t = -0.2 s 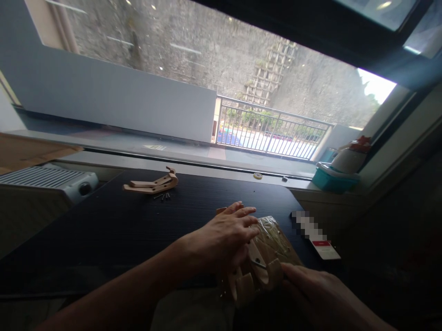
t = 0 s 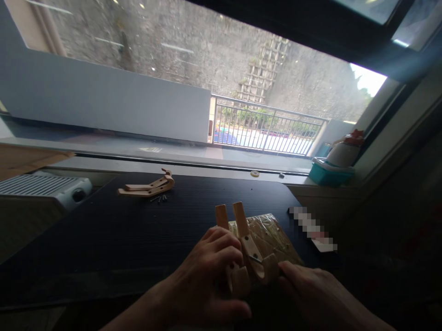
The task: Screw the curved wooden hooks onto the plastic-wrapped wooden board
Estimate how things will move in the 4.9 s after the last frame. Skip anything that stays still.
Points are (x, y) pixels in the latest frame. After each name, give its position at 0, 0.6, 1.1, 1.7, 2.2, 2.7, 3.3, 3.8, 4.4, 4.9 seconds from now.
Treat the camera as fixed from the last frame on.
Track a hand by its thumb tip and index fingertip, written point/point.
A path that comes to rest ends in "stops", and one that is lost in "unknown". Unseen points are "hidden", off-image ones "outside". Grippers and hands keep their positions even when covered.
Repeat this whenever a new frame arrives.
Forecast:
black-handled screwdriver: (278, 268) (275, 278) (275, 280) (274, 281) (272, 246) (268, 210) (257, 214) (254, 213) (251, 208) (246, 209)
plastic-wrapped wooden board: (261, 248) (261, 251) (263, 254) (265, 258) (243, 252) (257, 259) stops
curved wooden hook: (233, 267) (230, 248) (231, 249) (232, 245) (247, 222) (246, 229) (249, 228) stops
curved wooden hook: (251, 247) (250, 249) (252, 250) (253, 250) (249, 213) (241, 215) stops
left hand: (251, 308)/(248, 269) (245, 270)/(245, 270) (244, 269)/(247, 270) (247, 276)/(244, 249) (218, 219)/(219, 214) (231, 246)/(227, 222) (234, 235)/(233, 225) stops
right hand: (280, 283)/(282, 298) (279, 289)/(276, 304) (277, 287)/(274, 302) (281, 286)/(276, 305) (277, 248)/(271, 257) (269, 213)/(266, 211) (258, 213)/(257, 215) (256, 212)/(256, 215) (250, 207)/(250, 207) (242, 207)/(244, 206)

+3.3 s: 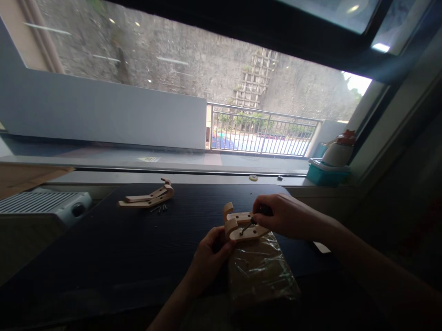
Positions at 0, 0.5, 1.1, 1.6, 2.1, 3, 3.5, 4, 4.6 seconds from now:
black-handled screwdriver: (256, 218) (253, 217) (249, 212) (245, 213) (247, 211) (247, 211) (246, 211) (246, 215) (247, 215)
right hand: (257, 217)/(256, 219) (254, 216)/(255, 219) (249, 212)/(249, 211) (241, 212)/(243, 211) (249, 211)/(246, 209) (243, 207)/(247, 210) stops

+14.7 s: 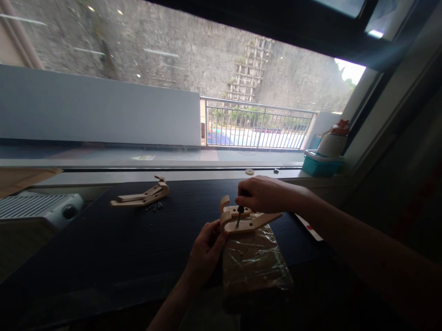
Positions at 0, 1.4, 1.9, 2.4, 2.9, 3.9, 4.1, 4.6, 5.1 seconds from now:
right hand: (239, 202)/(244, 204) (246, 201)/(249, 205) (247, 198)/(249, 204) (249, 200)/(249, 206) (249, 204)/(249, 206) (245, 195)/(249, 203) (242, 198)/(247, 203) (241, 199)/(248, 204) (244, 203)/(246, 205)

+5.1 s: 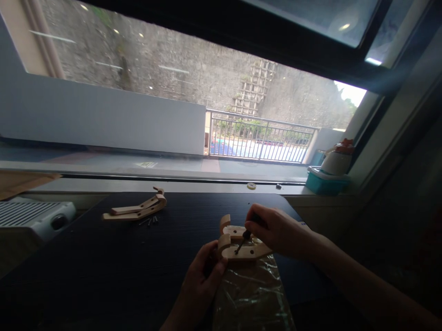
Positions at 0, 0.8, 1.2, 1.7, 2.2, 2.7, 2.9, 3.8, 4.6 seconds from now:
plastic-wrapped wooden board: (251, 284) (251, 284) (251, 284) (251, 284) (251, 286) (259, 289) (259, 289) (258, 288) (257, 285)
left hand: (226, 257)/(224, 245) (225, 258)/(223, 245) (225, 258)/(224, 250) (224, 259)/(223, 250) (224, 258)/(223, 243) (228, 271)/(228, 259) (229, 269)/(231, 258) (227, 269)/(228, 268) (227, 270)/(228, 267)
right hand: (247, 227)/(249, 228) (241, 230)/(244, 228) (242, 226)/(246, 227) (243, 227)/(245, 227) (244, 230)/(247, 231) (249, 232)/(253, 234) (246, 233)/(252, 236) (245, 231)/(248, 232) (246, 234)/(250, 238)

